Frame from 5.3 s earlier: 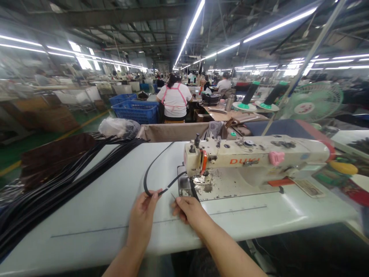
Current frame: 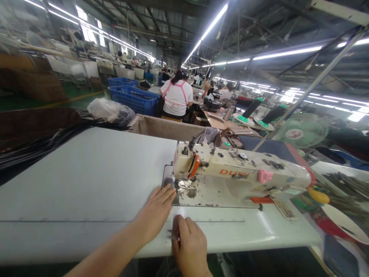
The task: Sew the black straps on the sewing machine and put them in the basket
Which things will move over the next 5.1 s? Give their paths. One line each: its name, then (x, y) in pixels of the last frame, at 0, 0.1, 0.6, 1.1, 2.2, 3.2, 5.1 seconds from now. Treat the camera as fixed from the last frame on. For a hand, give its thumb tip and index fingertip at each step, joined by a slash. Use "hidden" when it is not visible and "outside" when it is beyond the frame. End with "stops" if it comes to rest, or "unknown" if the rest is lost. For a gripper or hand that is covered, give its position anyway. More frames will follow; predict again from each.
black strap: (176, 150) (176, 149) (176, 148) (176, 147) (164, 152) (158, 163) (142, 180)
small thread snips: (174, 234) (173, 234) (173, 236) (173, 236) (174, 237) (179, 233) outside
left hand: (168, 205)/(177, 193) (170, 202)/(176, 191) (168, 196)/(176, 187) (167, 187)/(175, 186) (171, 177)/(175, 175) (169, 194)/(171, 193) (171, 217)/(171, 207)
right hand: (183, 234)/(176, 219) (182, 234)/(176, 219) (182, 234)/(176, 218) (182, 235)/(176, 217) (181, 235)/(176, 219) (184, 230)/(178, 220) outside

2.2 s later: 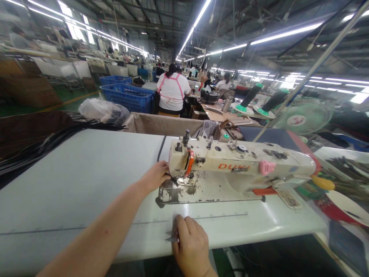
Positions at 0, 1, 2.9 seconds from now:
black strap: (161, 149) (155, 161) (139, 181)
small thread snips: (175, 236) (179, 232) outside
left hand: (170, 175)/(174, 173) (168, 192)/(171, 191) (172, 216)/(172, 204)
right hand: (182, 233)/(176, 218) (185, 229)/(179, 219) outside

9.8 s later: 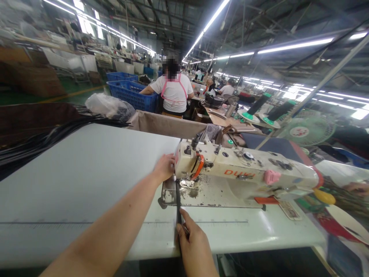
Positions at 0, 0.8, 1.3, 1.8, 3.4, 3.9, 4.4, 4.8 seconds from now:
black strap: (177, 148) (163, 149) (142, 158) (130, 171) outside hidden hidden hidden
black strap: (179, 205) (180, 205) (178, 198) (178, 198) hidden hidden (177, 181) (178, 191)
small thread snips: (185, 229) (191, 226) (163, 207) (152, 200) hidden hidden (180, 216) (176, 218)
left hand: (175, 167)/(180, 166) (169, 158)/(167, 164) (150, 177)/(148, 178) (135, 200)/(135, 197) outside outside outside (78, 196)/(88, 187)
right hand: (181, 225)/(176, 208) (185, 219)/(185, 208) (166, 205)/(160, 213) (154, 192)/(147, 205) unknown

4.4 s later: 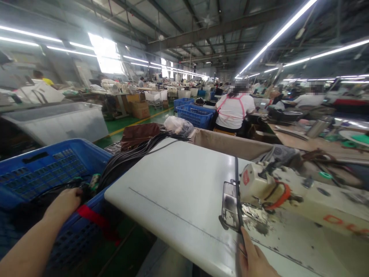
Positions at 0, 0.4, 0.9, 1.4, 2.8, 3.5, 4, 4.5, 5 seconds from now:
black strap: (239, 206) (241, 218) (243, 228) (244, 229) (240, 165) (240, 163) (222, 165) (219, 166) (217, 170)
small thread snips: (243, 252) (238, 251) (250, 260) (263, 266) (263, 269) (262, 272) stops
left hand: (78, 195)/(82, 196) (162, 190)/(167, 185) (232, 235)/(243, 231) (239, 246)/(243, 225) (239, 231)/(241, 215) (231, 204)/(239, 201) (236, 198)/(241, 194) (230, 202)/(231, 203) (227, 205)/(230, 207)
right hand: (244, 245)/(241, 226) (247, 255)/(242, 230) (247, 252)/(244, 235) (254, 250)/(246, 247) (255, 255)/(246, 253) (254, 259)/(246, 255) (257, 264)/(248, 260) stops

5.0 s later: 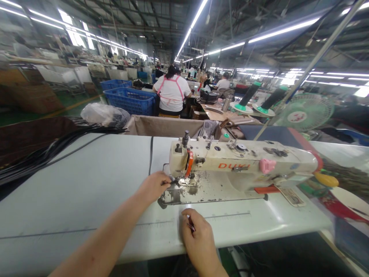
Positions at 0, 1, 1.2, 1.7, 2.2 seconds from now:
black strap: (151, 155) (160, 166) (151, 176) (146, 186) (132, 184)
small thread snips: (191, 224) (192, 225) (196, 228) (260, 266) outside
left hand: (167, 183)/(171, 183) (172, 201)/(178, 190) (172, 212)/(178, 196) (176, 217)/(181, 207) (169, 216)/(178, 210)
right hand: (188, 220)/(182, 220) (188, 221)/(182, 220) (189, 220)/(183, 221) (249, 246)/(235, 250) outside

